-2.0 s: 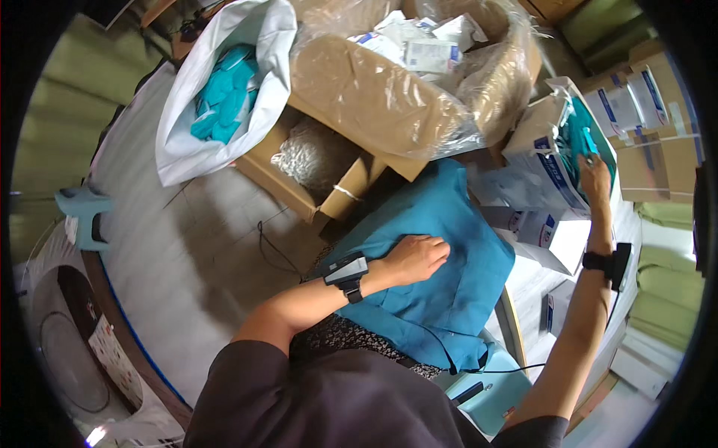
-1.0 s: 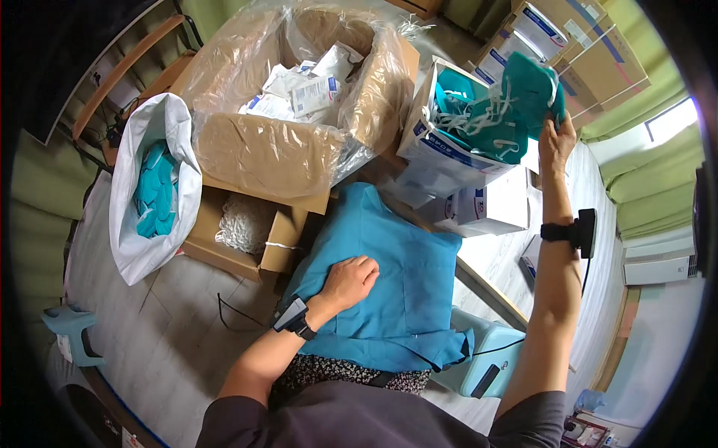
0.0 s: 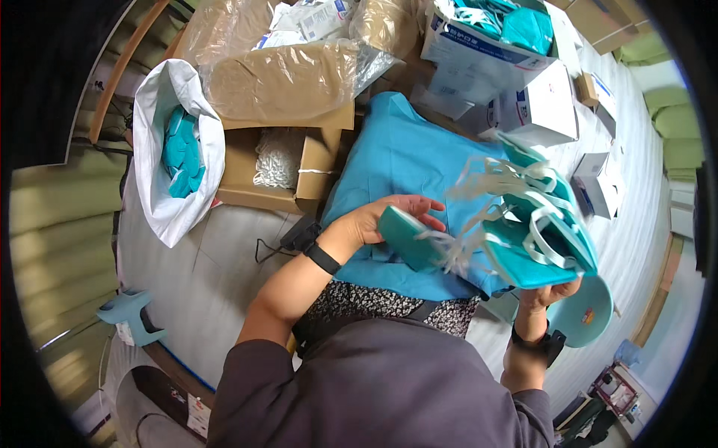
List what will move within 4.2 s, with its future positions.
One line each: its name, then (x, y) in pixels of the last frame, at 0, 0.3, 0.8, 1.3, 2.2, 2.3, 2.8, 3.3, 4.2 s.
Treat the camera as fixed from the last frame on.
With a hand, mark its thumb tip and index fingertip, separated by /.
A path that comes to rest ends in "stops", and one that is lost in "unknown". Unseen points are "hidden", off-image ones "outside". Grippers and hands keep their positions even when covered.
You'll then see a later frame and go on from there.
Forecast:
bunch of teal face masks: (538, 224) (541, 203) (437, 213) (465, 243) stops
teal folded face mask: (409, 237) (423, 215) (279, 156) (407, 170) (481, 128) (477, 127) (477, 161) (479, 181) (481, 211)
left hand: (421, 201)/(441, 209) (405, 198)/(428, 200) (273, 162)/(271, 145) (405, 185)/(403, 159) (453, 179)/(437, 171) (467, 190)/(448, 174) (401, 247)/(443, 263) (430, 160)/(474, 200) (464, 234)/(455, 258)
right hand: (547, 253)/(569, 230) (547, 246)/(563, 230) (450, 266)/(431, 244) (457, 185)/(452, 168) (498, 159)/(484, 176) (489, 160)/(476, 181) (488, 166)/(480, 177) (490, 179)/(497, 163) (510, 190)/(528, 219)

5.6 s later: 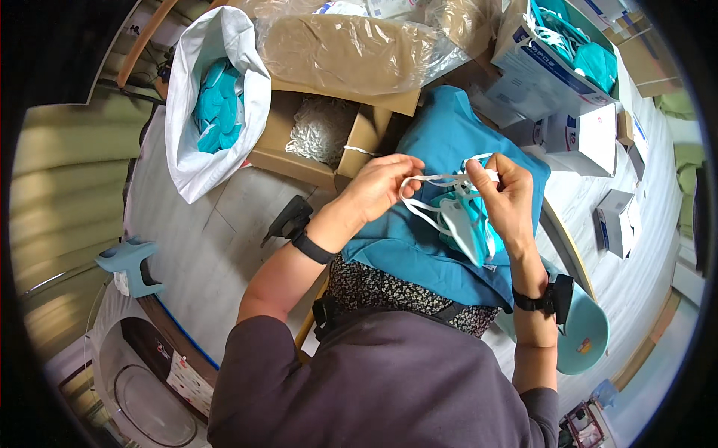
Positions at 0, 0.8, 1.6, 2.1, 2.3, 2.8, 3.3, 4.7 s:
teal folded face mask: (460, 224) (454, 230) (447, 236) (454, 246) (461, 223) (462, 210) (455, 228) (475, 231)
left hand: (409, 159)/(418, 165) (442, 203)/(427, 200) (443, 214)/(437, 207) (465, 218)/(452, 221) (439, 179)/(437, 196) (460, 206)/(456, 207) (450, 213)/(449, 213) (467, 218)/(447, 223)
right hand: (470, 164)/(487, 189) (486, 161)/(477, 191) (453, 212)/(463, 216) (464, 221)/(464, 226) (478, 237)/(473, 245) (449, 238)/(464, 227) (473, 268)/(473, 269) (498, 231)/(499, 227)

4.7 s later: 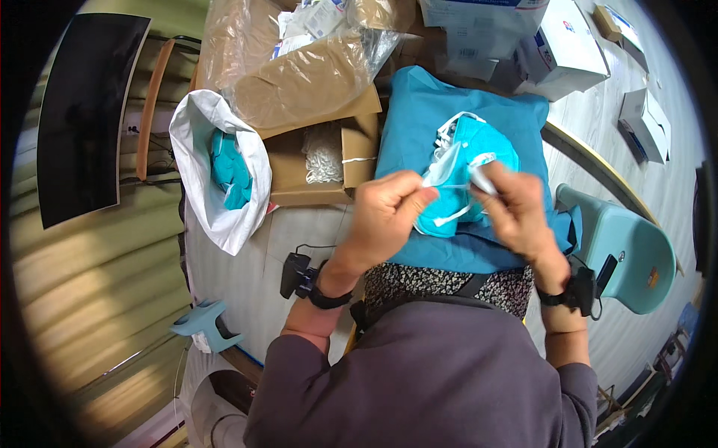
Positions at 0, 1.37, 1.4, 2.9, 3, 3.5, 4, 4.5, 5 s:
teal folded face mask: (447, 199) (222, 166) (222, 166) hidden hidden hidden hidden hidden hidden
teal folded face mask: hidden (447, 195) (447, 195) (540, 138) (539, 138) (565, 202) (532, 219) (516, 225) (501, 231)
bunch of white elastic straps: hidden (505, 159) (509, 159) (539, 171) (539, 169) hidden hidden hidden hidden
left hand: (432, 190)/(416, 202) (299, 147)/(303, 146) (341, 143)/(343, 140) (485, 156)/(490, 119) (501, 159)/(509, 139) (404, 132)/(410, 140) (362, 173)/(367, 194) (482, 215)/(471, 232) (458, 198)/(435, 221)
right hand: (481, 190)/(480, 185) (525, 145)/(518, 147) (529, 142)/(521, 145) (558, 134)/(539, 136) (557, 133)/(535, 135) (595, 215)/(585, 200) (547, 204)/(543, 188) (473, 171)/(462, 182) (526, 175)/(522, 205)

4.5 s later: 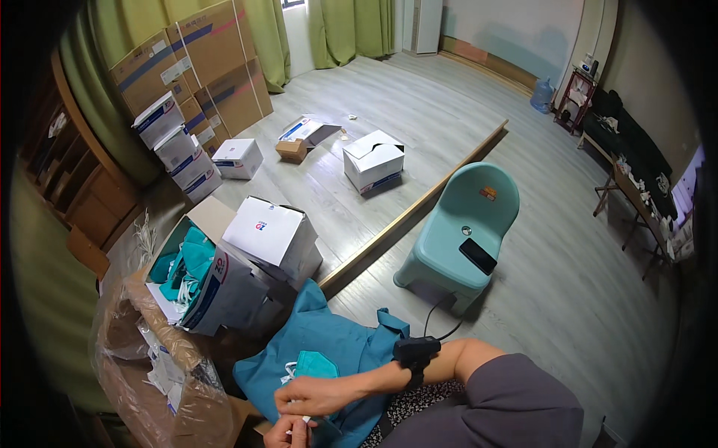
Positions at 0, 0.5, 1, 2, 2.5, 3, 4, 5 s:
teal folded face mask: (326, 401) (331, 407) (336, 400) (344, 385) (328, 411) (332, 405) (324, 400) (332, 405)
bunch of white elastic straps: hidden hidden hidden (341, 310) (315, 413) (306, 400) (314, 391) (333, 397)
left hand: (303, 422)/(314, 430) (292, 425)/(299, 442) (319, 415)/(334, 427) (298, 436)/outside (287, 419)/(301, 416) (308, 420)/(320, 417) (282, 409)/(272, 404) (318, 409)/(303, 401)
right hand: (280, 410)/(290, 413) (287, 390)/(314, 392) (289, 387)/(311, 405) (317, 281)/(323, 294) (285, 397)/(315, 403) (275, 381)/(302, 389) (286, 367)/(312, 379) (322, 408)/(328, 401)

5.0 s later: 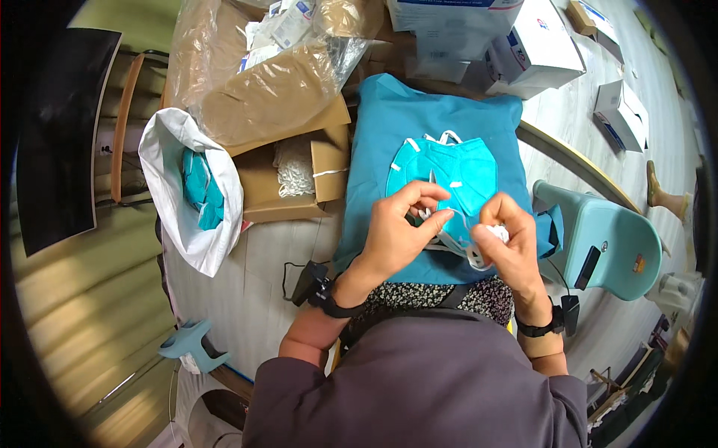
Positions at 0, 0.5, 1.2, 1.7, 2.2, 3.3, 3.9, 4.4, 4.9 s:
teal folded face mask: (451, 222) (469, 196) (478, 215) (445, 166) (443, 155) (445, 157) (450, 180) (460, 186) (436, 178)
bunch of white elastic straps: (496, 234) (480, 229) (513, 232) (525, 205) (482, 221) (488, 192) (477, 190) (477, 201) (501, 198)
left hand: (448, 215)/(445, 191) (446, 233)/(444, 206) (452, 244)/(426, 247) (422, 198)/(424, 187) (453, 198)/(449, 188) (431, 175)/(447, 163) (438, 202)/(434, 173) (436, 197)/(434, 193) (420, 182)/(412, 188)
right hand: (471, 229)/(481, 228) (449, 229)/(458, 230) (463, 230)/(492, 227) (481, 211)/(490, 192) (454, 215)/(467, 211) (457, 193)/(449, 177) (446, 181)/(452, 189) (447, 200)/(449, 210) (464, 196)/(471, 184)

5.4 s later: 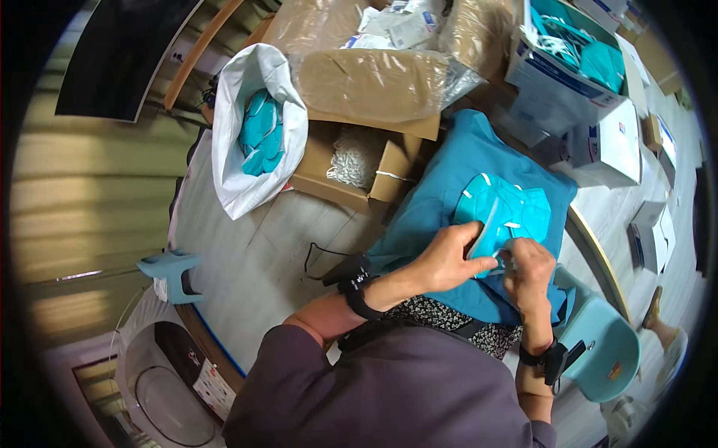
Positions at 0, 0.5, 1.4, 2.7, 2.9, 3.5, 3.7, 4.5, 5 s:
teal folded face mask: (491, 235) (309, 121) (276, 126) hidden hidden hidden hidden hidden hidden
teal folded face mask: (480, 202) (480, 202) (480, 202) (480, 202) (494, 204) (533, 202) (559, 169) (559, 170) (566, 175)
bunch of white elastic straps: (507, 260) (548, 243) (501, 225) (362, 153) hidden hidden hidden hidden hidden
left hand: (492, 264)/(490, 246) (314, 141)/(311, 145) (499, 244)/(506, 201) (422, 185)/(420, 169) (484, 239)/(490, 209) (506, 168)/(509, 154) (521, 166)/(512, 140) (521, 181)/(512, 175) (540, 224)/(531, 218)
right hand: (512, 252)/(512, 251) (565, 224)/(560, 239) (545, 230)/(509, 205) unknown

